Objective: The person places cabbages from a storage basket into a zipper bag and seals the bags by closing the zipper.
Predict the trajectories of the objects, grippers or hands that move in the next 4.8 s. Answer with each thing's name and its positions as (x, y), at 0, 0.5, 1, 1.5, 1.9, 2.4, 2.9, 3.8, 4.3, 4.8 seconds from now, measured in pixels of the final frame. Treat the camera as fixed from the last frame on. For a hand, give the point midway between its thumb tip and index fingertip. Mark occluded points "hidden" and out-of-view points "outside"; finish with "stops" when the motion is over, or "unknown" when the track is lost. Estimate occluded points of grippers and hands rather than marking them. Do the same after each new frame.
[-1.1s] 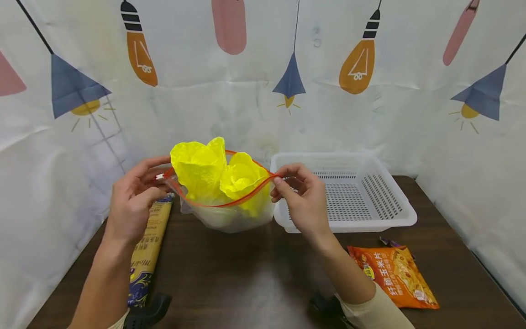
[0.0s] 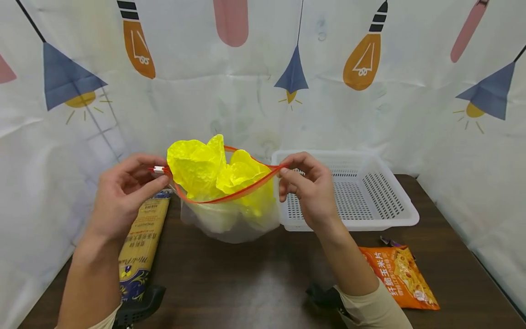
yellow cabbage with flared leaves: (204, 181) (203, 182) (202, 185) (204, 190) (206, 217) (208, 211) (207, 212) stops
compact yellow cabbage: (251, 187) (250, 189) (248, 193) (254, 204) (250, 214) (249, 206) (249, 208) (250, 211) (251, 213) (252, 217)
left hand: (156, 172) (152, 171) (148, 168) (140, 163) (137, 158) (138, 160) stops
right hand: (275, 168) (272, 170) (275, 171) (279, 168) (283, 163) (287, 159) (241, 158) (146, 164) (153, 166) (169, 167)

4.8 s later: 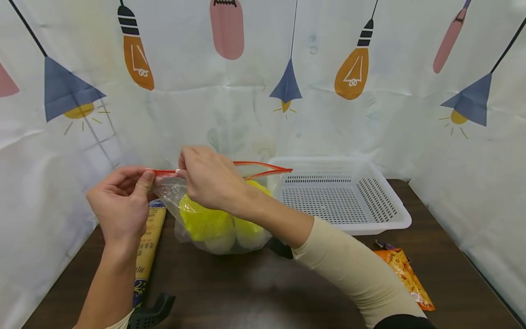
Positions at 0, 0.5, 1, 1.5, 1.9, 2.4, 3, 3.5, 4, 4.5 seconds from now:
clear zipper bag with red seal: (223, 207) (221, 207) (220, 207) (220, 207) (218, 207) (216, 207) (213, 208) (209, 196) (215, 175) (214, 208)
yellow cabbage with flared leaves: (209, 221) (208, 220) (207, 219) (207, 218) (204, 219) (204, 220) (201, 220) (197, 209) (201, 176) (199, 209)
compact yellow cabbage: (251, 222) (249, 220) (249, 217) (248, 213) (247, 213) (246, 213) (244, 213) (238, 203) (238, 173) (236, 206)
left hand: (141, 170) (139, 170) (136, 171) (136, 171) (132, 171) (131, 171) (125, 170) (122, 157) (137, 162) (145, 240)
right hand: (170, 174) (188, 175) (218, 173) (244, 172) (256, 171) (268, 172) (270, 169) (259, 153) (257, 157) (259, 225)

